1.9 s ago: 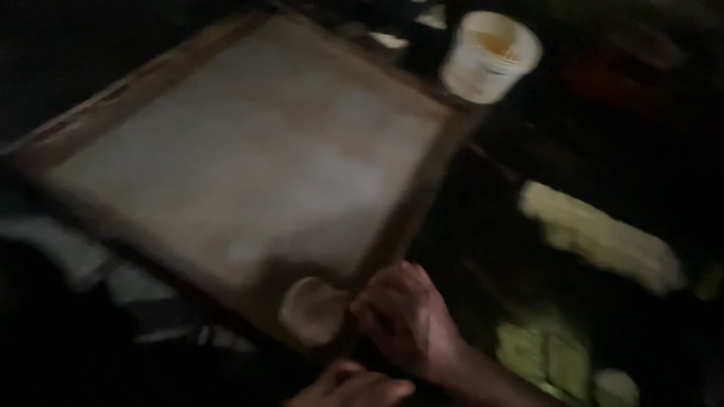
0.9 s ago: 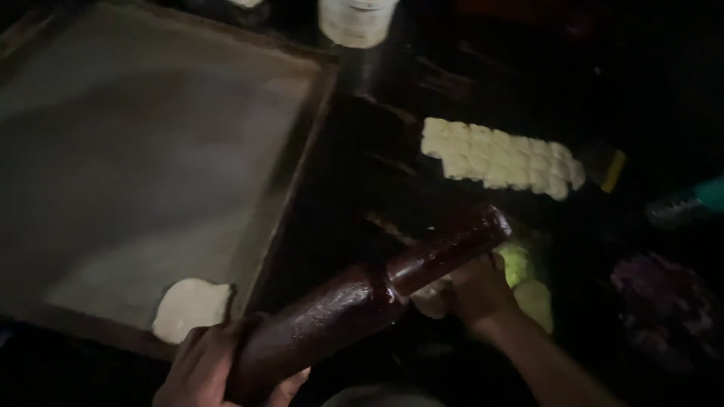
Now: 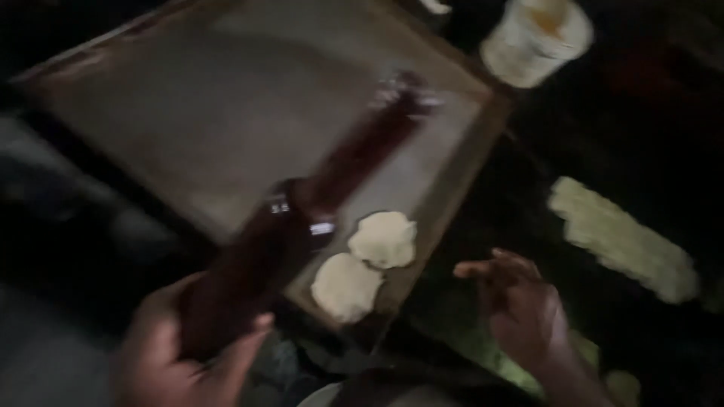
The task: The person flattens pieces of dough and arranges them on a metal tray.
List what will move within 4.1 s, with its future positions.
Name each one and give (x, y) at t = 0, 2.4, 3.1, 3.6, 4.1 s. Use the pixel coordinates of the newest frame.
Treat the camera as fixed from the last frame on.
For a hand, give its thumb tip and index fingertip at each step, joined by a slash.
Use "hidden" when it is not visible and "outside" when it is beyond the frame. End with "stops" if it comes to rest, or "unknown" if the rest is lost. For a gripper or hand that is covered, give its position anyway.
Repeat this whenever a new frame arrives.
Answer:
dark wooden rolling pin: (255, 271) hidden hidden (507, 281) (556, 299)
pale dough piece: (620, 388) (440, 125) (410, 144) stops
pale dough piece: hidden hidden (593, 217) (589, 333) (592, 365)
right hand: (471, 288)/(462, 273) (479, 170)/(476, 173) (596, 230)/(594, 213) (573, 373)/(593, 329) (663, 360)/(659, 352)

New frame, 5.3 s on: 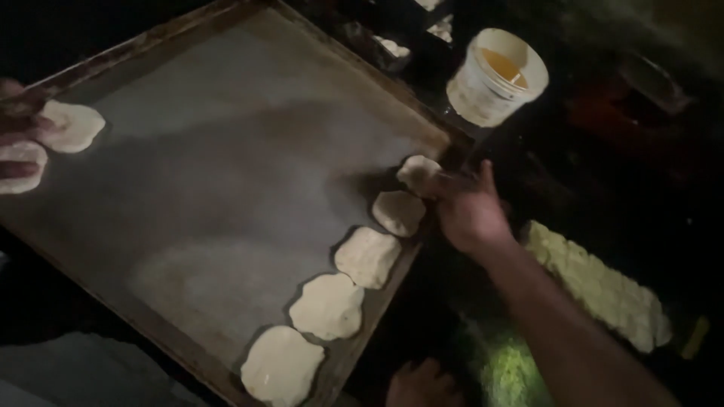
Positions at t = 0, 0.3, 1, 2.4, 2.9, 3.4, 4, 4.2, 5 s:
dark wooden rolling pin: hidden hidden (479, 367) outside hidden hidden (480, 378) (495, 380) outside
pale dough piece: hidden hidden outside outside (462, 141) (423, 150) stops
pale dough piece: (586, 307) (586, 307) (586, 307) (586, 307) hidden hidden outside outside (198, 346)
left hand: (453, 403)/(444, 401) outside/(447, 405) (464, 390)/(451, 346) outside (446, 403)/(437, 399) unknown
right hand: (452, 201)/(436, 191) (571, 231)/(557, 225) outside/(595, 404) outside (477, 161)/(473, 151) (610, 233)/(600, 217) outside/(649, 400) outside outside

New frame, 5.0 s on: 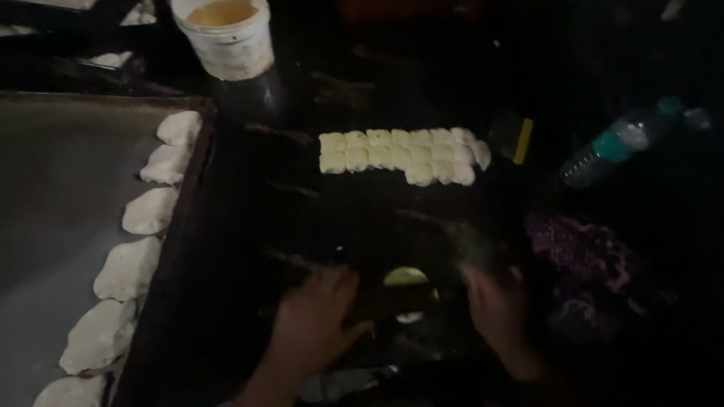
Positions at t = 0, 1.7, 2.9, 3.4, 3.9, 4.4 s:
dark wooden rolling pin: (368, 302) hidden (213, 319) (236, 311) (328, 330) (284, 396)
pale dough piece: (420, 174) hidden (380, 321) (345, 320) (360, 303) (360, 321)
right hand: (469, 275)/(466, 260) (174, 283)/(149, 292) (360, 331)/(359, 303) (351, 353)/(345, 298) (431, 276)/(425, 270) (368, 310)/(376, 302)

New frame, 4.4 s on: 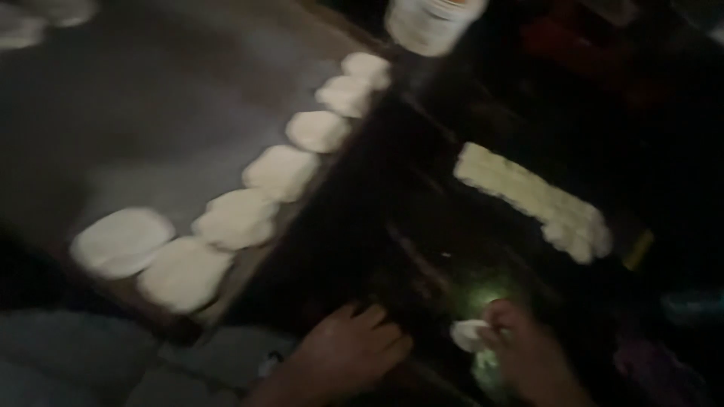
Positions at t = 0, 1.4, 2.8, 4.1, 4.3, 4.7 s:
dark wooden rolling pin: (407, 367) hidden (364, 284) (445, 324) (437, 329) (399, 349)
pale dough piece: (469, 335) (166, 193) (183, 220) stops
pale dough piece: hidden hidden (477, 317) (544, 317) (544, 317) (465, 331)
left hand: (386, 364)/(402, 343) (374, 309)/(371, 275) (361, 301)/(347, 262) (449, 338)/(435, 288) (424, 351)/(435, 309) (380, 363)/(395, 329)
right hand: (479, 328)/(486, 325) (167, 190)/(174, 156) (480, 320)/(472, 286) (552, 336)/(549, 325) (543, 352)/(537, 336) (483, 316)/(483, 315)

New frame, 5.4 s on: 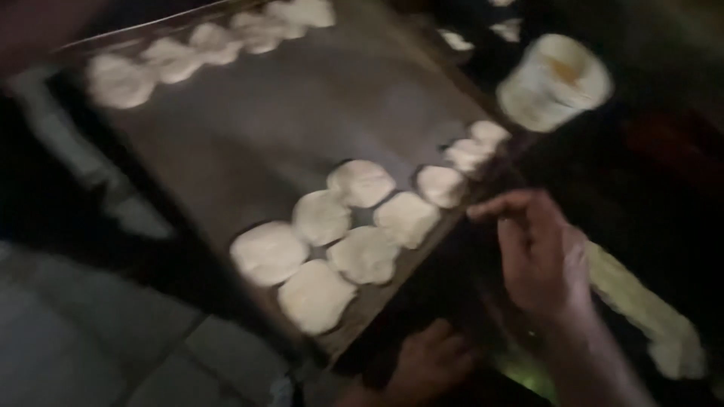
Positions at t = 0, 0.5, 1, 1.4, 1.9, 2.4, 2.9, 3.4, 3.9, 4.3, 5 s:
dark wooden rolling pin: (462, 404) (450, 403) (472, 339) (465, 338) (524, 400) outside (497, 400) (490, 388) (483, 377) (486, 334) (476, 331)
pale dough piece: (678, 371) (679, 375) (615, 396) outside outside outside (521, 354) (401, 158) stops
pale dough piece: (576, 262) (576, 262) (576, 262) (576, 262) (576, 262) (576, 262) (576, 262) (565, 250) (555, 240) (554, 391) outside
left hand: (457, 380)/(462, 370) outside/(434, 378) (470, 351)/(458, 307) (468, 352)/(460, 308) outside/(531, 364) outside/(534, 388) (468, 391)/(482, 374) (467, 384)/(480, 362) (464, 400)/(484, 360) (474, 359)/(475, 312) (470, 351)/(468, 305)
right hand: (507, 223)/(492, 212) (672, 388)/(674, 363) outside/(503, 371) outside/(583, 400) outside outside (553, 335)/(547, 332) (481, 178)/(462, 169) (566, 254)/(559, 236) (550, 401)/(554, 365) outside/(621, 388)

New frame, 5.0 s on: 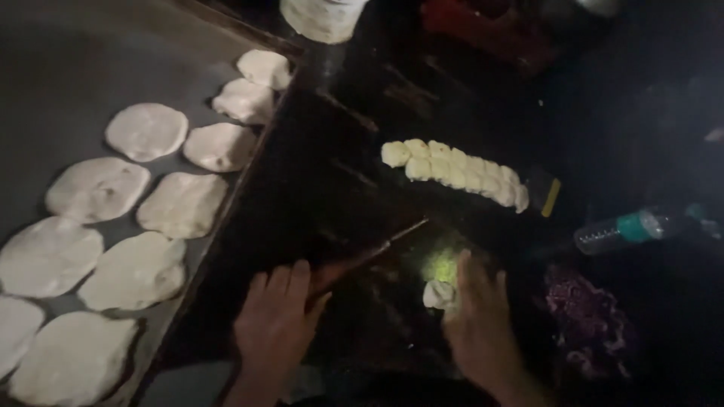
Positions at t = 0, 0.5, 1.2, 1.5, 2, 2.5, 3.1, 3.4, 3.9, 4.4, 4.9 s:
dark wooden rolling pin: (322, 279) (419, 291) (363, 342) (354, 332) (339, 315) (325, 300) (372, 294) (428, 283) (385, 346) hidden hidden
pale dough piece: (438, 295) (453, 317) (422, 292) (217, 60) (188, 102) stops
pale dough piece: (395, 154) (395, 154) (395, 154) (395, 154) (395, 154) (489, 223) (451, 314) (451, 314) (448, 306) (212, 5) (205, 60)
left hand: (327, 301)/(303, 260) (422, 314)/(406, 272) (350, 345)/(357, 319) (335, 327)/(338, 305) (337, 325)/(335, 314) (335, 327)/(322, 282) (362, 313)/(356, 262) (435, 303)/(417, 265) (363, 353)/(376, 328) (341, 328)/(341, 320) (344, 334)/(338, 330)
right hand: (448, 306)/(463, 257) (516, 290)/(511, 286) (427, 271)/(429, 267) (231, 82)/(222, 68) (395, 107)/(383, 92) (481, 220)/(475, 188) (498, 326)/(492, 309) (531, 286)/(523, 279) (461, 308)/(461, 302) (230, 49)/(226, 39) (415, 136)/(406, 118)

